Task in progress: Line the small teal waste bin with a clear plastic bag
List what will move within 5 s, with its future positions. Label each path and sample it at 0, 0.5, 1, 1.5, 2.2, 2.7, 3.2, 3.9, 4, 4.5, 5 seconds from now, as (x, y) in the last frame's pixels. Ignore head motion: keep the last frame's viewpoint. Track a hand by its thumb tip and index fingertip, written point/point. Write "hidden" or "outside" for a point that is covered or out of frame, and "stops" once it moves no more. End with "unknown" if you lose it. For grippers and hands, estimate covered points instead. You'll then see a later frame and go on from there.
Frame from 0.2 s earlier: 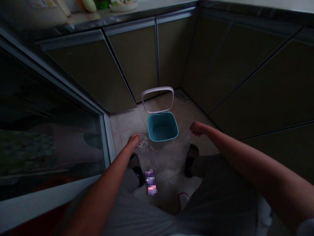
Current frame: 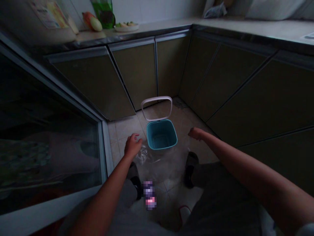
white hinged rim of teal bin: (157, 109) (156, 109) (160, 120) (162, 134) (162, 134) (162, 134) (162, 134) (162, 134) (162, 134) (162, 134) (159, 123)
left hand: (142, 139)/(140, 136) (147, 149)/(147, 150) (146, 153)/(145, 152) (153, 156)/(153, 154) (157, 165)/(153, 168) (161, 146)/(151, 152) (118, 102)/(128, 120) (143, 118)/(138, 124) (143, 128)/(140, 131) (142, 145)/(142, 147) (142, 147)/(138, 150)
right hand: (188, 135)/(191, 137) (171, 105)/(173, 99) (175, 119)/(174, 116) (186, 142)/(181, 135) (186, 155)/(188, 156) (178, 138)/(185, 146) (208, 99)/(197, 116) (171, 121)/(176, 127) (171, 134)/(174, 137) (170, 148)/(170, 149) (166, 124)/(167, 123)

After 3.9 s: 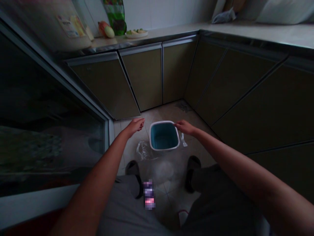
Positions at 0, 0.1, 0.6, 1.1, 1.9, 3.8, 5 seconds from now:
clear plastic bag: (163, 167) (163, 167) (163, 167) (163, 165) (163, 166) (166, 190) (165, 130)
white hinged rim of teal bin: (164, 136) (164, 136) (164, 136) (162, 124) (161, 110) stops
left hand: (146, 119)/(141, 124) (146, 128)/(143, 131) (144, 145)/(144, 147) (144, 146)/(140, 149) (146, 146)/(140, 149) outside (131, 148)/(141, 125)
right hand: (173, 123)/(178, 129) (173, 136)/(175, 139) (171, 150)/(171, 151) (168, 126)/(169, 125) (172, 112)/(171, 101) outside (196, 136)/(188, 120)

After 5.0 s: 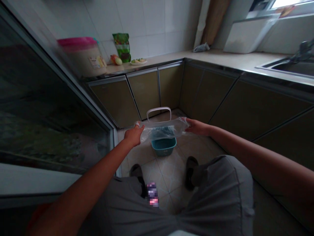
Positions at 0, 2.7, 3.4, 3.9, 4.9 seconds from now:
clear plastic bag: (163, 130) (162, 136) (164, 137) stops
left hand: (139, 142)/(145, 126) (149, 130)/(151, 130) (155, 140)/(158, 139) (155, 144)/(155, 144) (152, 148)/(151, 150)
right hand: (186, 131)/(179, 120) (162, 138)/(162, 139) (174, 135)/(171, 135) (175, 140)/(172, 139) (183, 144)/(181, 145)

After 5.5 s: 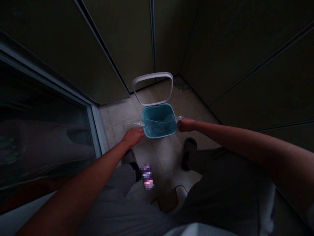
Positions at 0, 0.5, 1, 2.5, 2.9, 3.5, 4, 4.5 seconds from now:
white hinged rim of teal bin: (153, 89) (153, 89) (153, 89) (153, 89) (153, 89) (157, 92) (159, 117) (159, 121)
left hand: (141, 137)/(143, 138) (140, 120)/(138, 119) (138, 114)/(138, 115) (142, 108)/(141, 108) (145, 112)/(144, 112) (129, 94)/(137, 99) (144, 122)/(143, 120) (145, 136)/(142, 122)
right hand: (182, 131)/(180, 131) (175, 115)/(177, 115) (176, 111)/(177, 114) unknown

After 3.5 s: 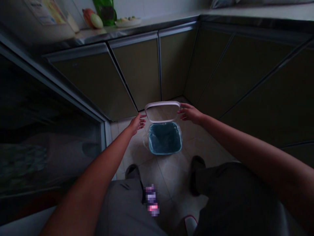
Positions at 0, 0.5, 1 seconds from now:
white hinged rim of teal bin: (163, 111) (165, 134) (165, 137)
left hand: (140, 113)/(146, 117) (152, 137)/(150, 135) (151, 151)/(150, 137)
right hand: (181, 111)/(179, 105) (182, 135)/(181, 133) (182, 146)/(180, 143)

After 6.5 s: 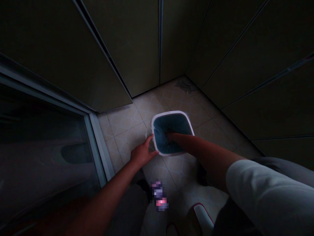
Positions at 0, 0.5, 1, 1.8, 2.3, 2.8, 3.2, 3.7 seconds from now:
left hand: (158, 152)/(152, 135) (159, 153)/(153, 135) (161, 152)/(156, 143) (154, 153)/(149, 161) unknown

